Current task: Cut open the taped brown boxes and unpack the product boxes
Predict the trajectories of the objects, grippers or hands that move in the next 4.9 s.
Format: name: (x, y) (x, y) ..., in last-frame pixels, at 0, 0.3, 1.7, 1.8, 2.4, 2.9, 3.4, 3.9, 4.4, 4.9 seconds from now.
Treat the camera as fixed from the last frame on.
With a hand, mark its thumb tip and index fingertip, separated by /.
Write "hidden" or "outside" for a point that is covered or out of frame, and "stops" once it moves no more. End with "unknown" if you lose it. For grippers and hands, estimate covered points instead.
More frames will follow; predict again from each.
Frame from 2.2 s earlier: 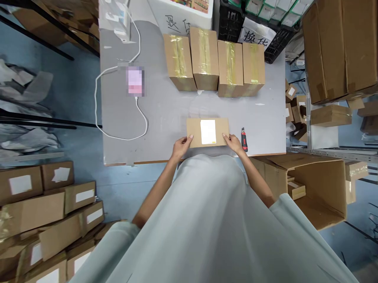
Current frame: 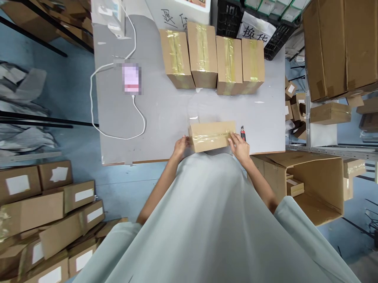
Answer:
taped brown box with white label: (212, 136) (217, 135) (224, 129) (224, 128) (202, 131) (209, 131) (214, 128) (203, 128) (219, 130) (207, 131)
left hand: (186, 131)/(191, 138) (197, 133)/(201, 139) (205, 130)/(205, 132) (205, 130)/(203, 130) (183, 132)/(179, 128) (180, 130)/(185, 136) (196, 129)/(195, 128) (187, 128)/(186, 126) (197, 129)/(197, 136) (186, 132)/(185, 130)
right hand: (229, 138)/(228, 134) (227, 138)/(229, 128) (244, 131)/(244, 121) (238, 131)/(241, 121) (221, 131)/(221, 124) (225, 132)/(224, 127) (219, 133)/(224, 125) (215, 132)/(213, 128) (239, 132)/(241, 124) (228, 132)/(224, 128)

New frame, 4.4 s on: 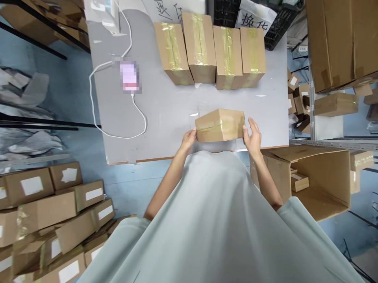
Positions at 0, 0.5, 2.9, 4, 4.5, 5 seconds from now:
taped brown box with white label: (220, 126) (207, 127) (198, 133) (204, 128) stops
red and black utility knife: (246, 133) (246, 133) (246, 133) (236, 117) (200, 126) (188, 130)
brown box with yellow tape: (174, 53) (174, 53) (208, 52) (209, 49) stops
brown box with yellow tape: (199, 47) (199, 47) (233, 46) stops
brown box with yellow tape: (228, 57) (228, 57) (258, 60) (256, 56) stops
brown box with yellow tape: (253, 57) (253, 57) (281, 60) (280, 55) stops
left hand: (197, 126)/(198, 132) (186, 128)/(186, 126) (212, 72)/(204, 63) (193, 140)/(179, 118) (190, 142)/(184, 118) (192, 140)/(186, 119)
right hand: (240, 126)/(242, 118) (229, 126)/(225, 123) (263, 87)/(277, 87) (235, 120)/(234, 117) (199, 129)/(203, 129) (190, 132)/(196, 132)

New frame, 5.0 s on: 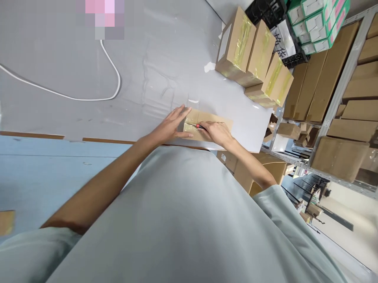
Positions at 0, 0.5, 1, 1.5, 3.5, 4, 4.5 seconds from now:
red and black utility knife: (200, 127) (196, 126) (231, 133) (234, 138) (232, 134) (235, 130) (211, 130)
left hand: (194, 135)/(190, 109) (196, 137)/(195, 112) (197, 137)/(195, 112) (205, 122)/(195, 109) unknown
right hand: (198, 128)/(200, 128) (203, 128)/(199, 128) (232, 134)/(227, 136) (237, 138)/(231, 139) (225, 126)/(224, 131) (229, 127)/(229, 129) (207, 132)/(206, 129)

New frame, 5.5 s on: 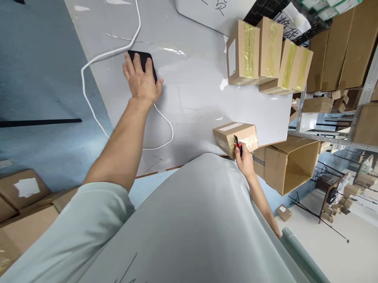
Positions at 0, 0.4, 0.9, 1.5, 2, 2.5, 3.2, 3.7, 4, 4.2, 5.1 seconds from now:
red and black utility knife: (238, 145) (239, 146) (239, 143) (234, 148) (228, 143) (231, 152) (260, 142) (254, 137) (253, 136) (253, 138) (264, 141)
left hand: (175, 78)/(153, 61) (178, 88)/(156, 65) (206, 107)/(199, 103) (230, 136)/(227, 132) (227, 135)/(227, 132) (225, 135)/(228, 132) (250, 139)/(251, 132) (248, 139)/(248, 132) (253, 139)/(247, 133) (252, 139)/(249, 132) (243, 144)/(242, 132)
right hand: (237, 148)/(235, 146) (237, 148)/(234, 147) (238, 146)/(234, 144) (233, 151)/(229, 141) (228, 148)/(226, 143) (236, 161)/(232, 153) (261, 146)/(258, 137) (255, 141)/(252, 132) (253, 142)/(252, 131) (253, 143)/(253, 133) (263, 142)/(258, 141)

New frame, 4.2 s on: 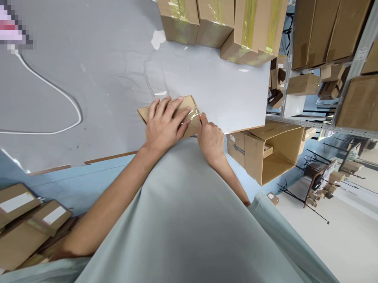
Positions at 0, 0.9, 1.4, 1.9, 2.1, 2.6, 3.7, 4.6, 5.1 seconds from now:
taped brown box with white label: (171, 117) (162, 122) (138, 131) (169, 116) (168, 117) (168, 114) (166, 114) (168, 118) (155, 120)
red and black utility knife: (201, 119) (214, 124) (186, 122) (212, 107) (187, 112) (150, 124) (186, 113) (206, 117) (214, 123)
left hand: (191, 120)/(192, 111) (178, 127)/(177, 110) (107, 146)/(93, 124) (154, 129)/(130, 105) (155, 131)/(136, 104) (157, 131)/(143, 103) (155, 129)/(133, 102) (153, 106)/(135, 98) (125, 106)/(103, 95)
right hand: (199, 126)/(201, 113) (210, 125)/(207, 124) (182, 115)/(183, 121) (206, 109)/(204, 108) (184, 115)/(183, 109) (145, 129)/(148, 122) (189, 116)/(189, 117) (207, 118)/(200, 114) (212, 124)/(207, 118)

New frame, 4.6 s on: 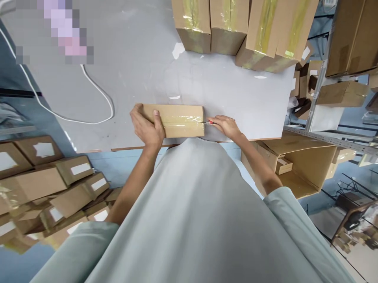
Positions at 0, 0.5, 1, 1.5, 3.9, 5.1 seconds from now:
taped brown box with white label: (173, 121) (163, 122) (156, 119) (160, 120) (163, 121) (155, 120)
red and black utility knife: (211, 123) (218, 130) (198, 126) (190, 126) hidden (190, 119)
left hand: (157, 109)/(147, 101) (133, 107)/(123, 97) (123, 107)/(123, 97) (126, 102)/(137, 97) (134, 108)/(139, 100) (184, 120)/(188, 108)
right hand: (211, 124)/(206, 119) (216, 130)/(213, 124) (188, 116)/(190, 116) (174, 129)/(185, 119) unknown

